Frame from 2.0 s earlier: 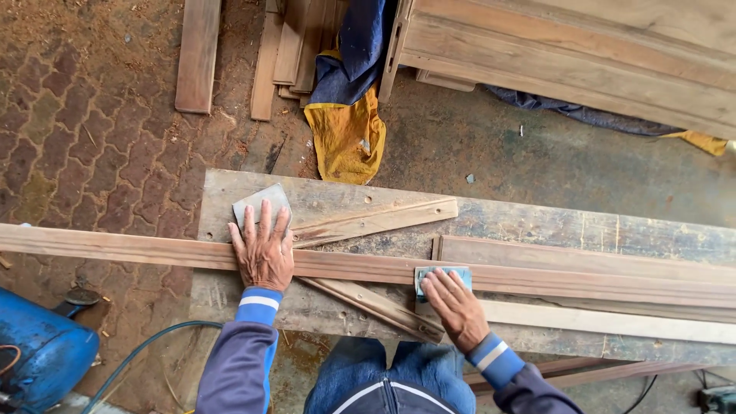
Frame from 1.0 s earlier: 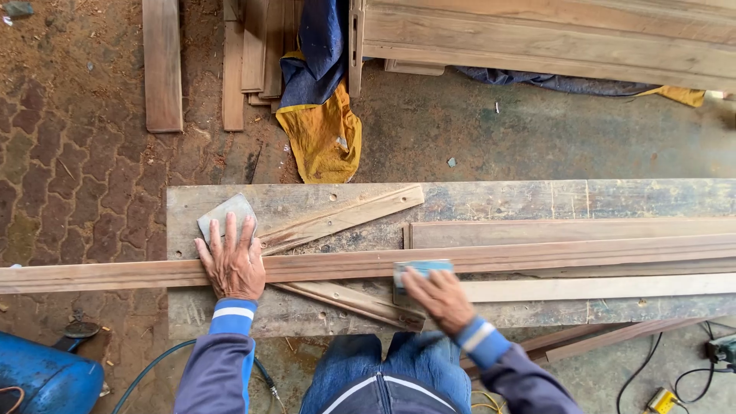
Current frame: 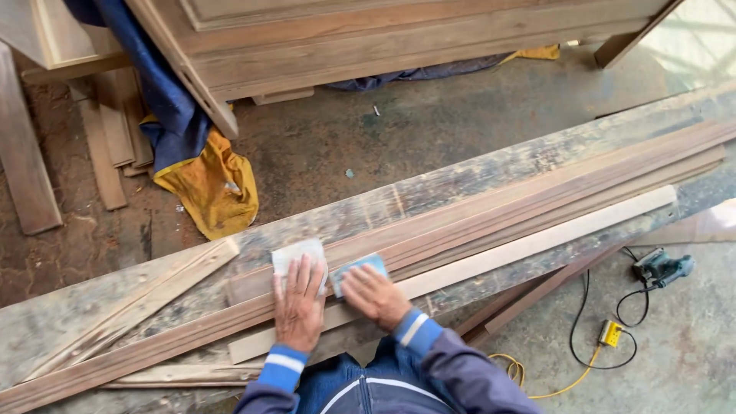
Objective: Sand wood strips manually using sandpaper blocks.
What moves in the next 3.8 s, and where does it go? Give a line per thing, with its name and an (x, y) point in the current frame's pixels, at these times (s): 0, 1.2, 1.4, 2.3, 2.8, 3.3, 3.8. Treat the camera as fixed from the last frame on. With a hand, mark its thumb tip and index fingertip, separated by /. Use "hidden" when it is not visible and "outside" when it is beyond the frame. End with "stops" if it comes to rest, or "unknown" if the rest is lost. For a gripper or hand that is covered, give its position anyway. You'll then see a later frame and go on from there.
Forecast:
blue folded sandpaper block: (358, 275) (525, 211) (529, 201) (512, 201) (591, 183) (591, 187) (589, 195)
pale gray sandpaper pad: (300, 266) (307, 260) (307, 260) (306, 257) (500, 212) (492, 214) (434, 243)
long reddish grooved wood strip: (397, 256) (398, 253) (397, 252) (393, 252) (437, 254) (447, 243) (407, 257)
left hand: (324, 292)/(318, 262) (330, 285)/(326, 258) (331, 285)/(326, 258) (329, 282)/(324, 255) (508, 246)/(521, 214) (490, 231)/(511, 212) (441, 270)/(457, 242)
right hand: (364, 294)/(351, 278) (513, 218)/(516, 211) (516, 201)/(518, 197) (502, 209)/(504, 196) (588, 189)/(587, 177) (584, 185)/(586, 177) (574, 194)/(580, 194)

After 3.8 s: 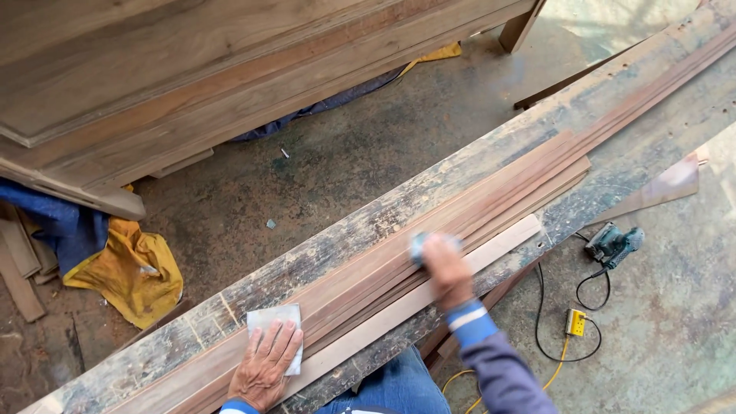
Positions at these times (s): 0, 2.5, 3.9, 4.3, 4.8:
blue folded sandpaper block: (434, 247) (437, 266) (496, 214) (470, 228) (482, 216)
long reddish grooved wood strip: (236, 368) (291, 341) (288, 343) (287, 342) (251, 357)
left hand: (292, 363)/(300, 332) (281, 345)/(283, 335) (282, 348)/(287, 335) (282, 344)/(288, 333) (294, 359)/(295, 332)
right hand: (419, 249)/(424, 248) (452, 246)/(454, 239) (492, 212)/(493, 211) (472, 226)/(474, 226) (477, 229)/(473, 221)

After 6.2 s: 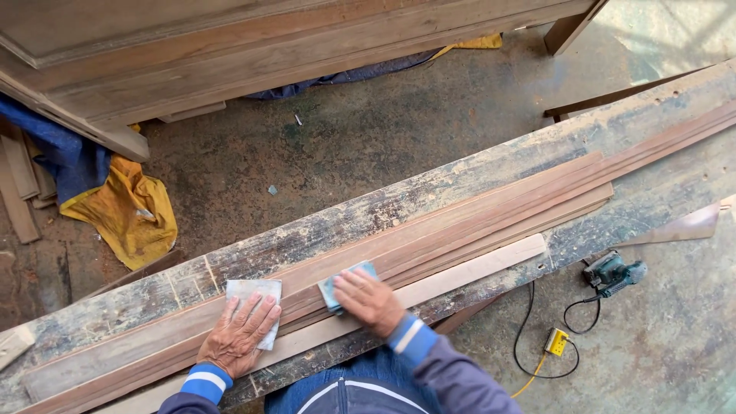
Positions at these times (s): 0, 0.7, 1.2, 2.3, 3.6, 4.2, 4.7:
blue folded sandpaper block: (347, 286) (427, 242) (398, 252) (309, 288) (216, 337) (199, 347) (237, 325)
pale gray sandpaper pad: (253, 310) (252, 313) (248, 312) (78, 380) stops
long reddish grooved wood strip: (210, 340) (209, 346) (198, 349) (209, 340) (210, 338) (205, 343) (214, 336)
left hand: (267, 337)/(278, 306) (263, 339)/(276, 309) (260, 337)/(272, 307) (115, 404)/(104, 369) stops
right hand: (348, 304)/(337, 287) (424, 249)/(418, 239) (396, 256)/(387, 248) (301, 289)/(299, 282) (216, 348)/(202, 333) (210, 341)/(197, 331) (237, 323)/(235, 314)

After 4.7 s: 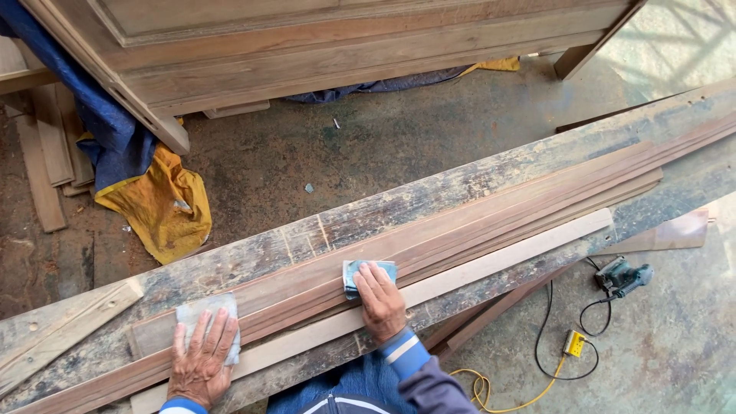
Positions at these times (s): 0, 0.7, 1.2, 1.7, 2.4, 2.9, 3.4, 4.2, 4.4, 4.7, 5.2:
blue folded sandpaper block: (369, 277) (360, 280) (302, 300) (328, 283) (204, 348) (241, 339) (264, 330) (403, 272) (305, 312) (418, 261) (389, 272)
pale gray sandpaper pad: (208, 328) (205, 330) (145, 355) (141, 356) (142, 355) (140, 355) (137, 353) (127, 355) (157, 336) stops
long reddish grooved wood strip: (322, 297) (316, 301) (338, 291) (329, 294) stops
left hand: (234, 357)/(234, 321) (230, 355)/(232, 321) (175, 382)/(169, 347) (167, 383)/(163, 347) (160, 386)/(167, 343) (167, 385)/(162, 345) (164, 384)/(160, 345) (165, 371)/(150, 339) (207, 338)/(173, 318) stops
right hand: (369, 275)/(367, 267) (365, 290)/(353, 276) (302, 310)/(294, 294) (317, 282)/(318, 281) (218, 351)/(204, 335) (245, 341)/(242, 332) (267, 342)/(250, 332) (403, 280)/(392, 268) (304, 326)/(287, 315) (425, 273)/(407, 262) (395, 282)/(381, 273)

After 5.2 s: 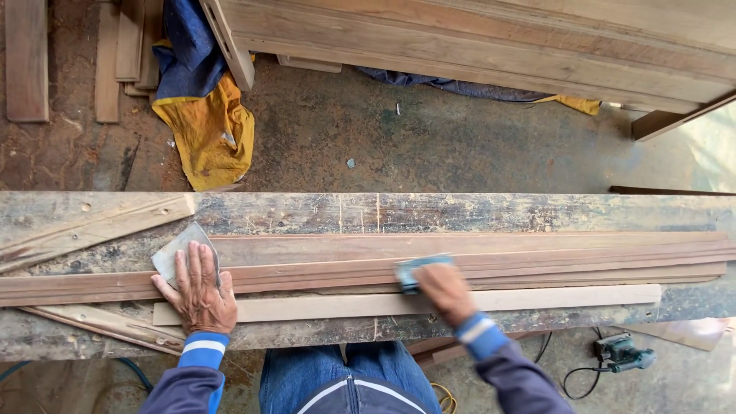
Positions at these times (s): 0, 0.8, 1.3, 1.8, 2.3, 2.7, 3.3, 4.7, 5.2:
blue folded sandpaper block: (423, 273) (473, 262) (490, 273) (501, 270) (486, 273) (341, 285) (401, 279) (587, 250) (586, 252)
pale gray sandpaper pad: (185, 258) (185, 257) (185, 259) (186, 256) (185, 258) (185, 260) (182, 257) (489, 258) (524, 258)
long reddish grooved wood strip: (359, 273) (357, 271) (357, 273) (353, 272) (355, 274) (354, 273) (351, 272) (376, 266) (373, 267)
left hand: (228, 275)/(206, 247) (227, 275)/(204, 248) (226, 278)/(204, 251) (227, 276)/(204, 248) (224, 277)/(204, 250) (225, 278)/(203, 250) (221, 275)/(200, 249) (475, 280)/(511, 267) (521, 287)/(550, 269)
right hand: (426, 284)/(417, 271) (464, 274)/(458, 266) (482, 280)/(475, 271) (501, 278)/(491, 268) (493, 280)/(479, 271) (338, 302)/(328, 290) (400, 295)/(395, 288) (594, 256)/(597, 248) (591, 257)/(594, 249)

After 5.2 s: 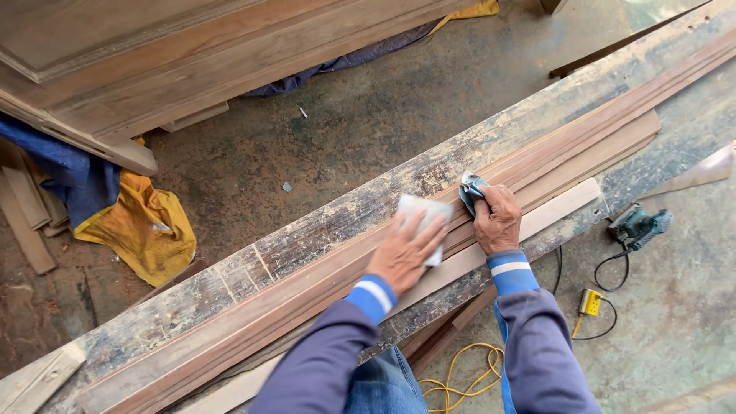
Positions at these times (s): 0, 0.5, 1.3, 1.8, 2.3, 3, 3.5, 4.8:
blue folded sandpaper block: (474, 193) (476, 188) (258, 342) (254, 340) (231, 358) (141, 406) outside (342, 268)
pale gray sandpaper pad: (421, 228) (172, 376) (166, 383) (163, 380) (153, 387) outside outside (291, 299)
long reddish grooved wood strip: (270, 319) (280, 316) (279, 320) (271, 321) (250, 338) (260, 329) (251, 329) (263, 330)
left hand: (431, 257)/(448, 227) (178, 409)/(198, 373) (168, 413)/(187, 381) (166, 412)/(184, 382) outside/(175, 388) outside outside (285, 329)/(308, 303)
right hand: (480, 195)/(479, 187) (478, 193)/(474, 189) (266, 366)/(245, 354) (258, 358)/(240, 349) (240, 362)/(221, 356) outside outside (349, 275)/(345, 265)

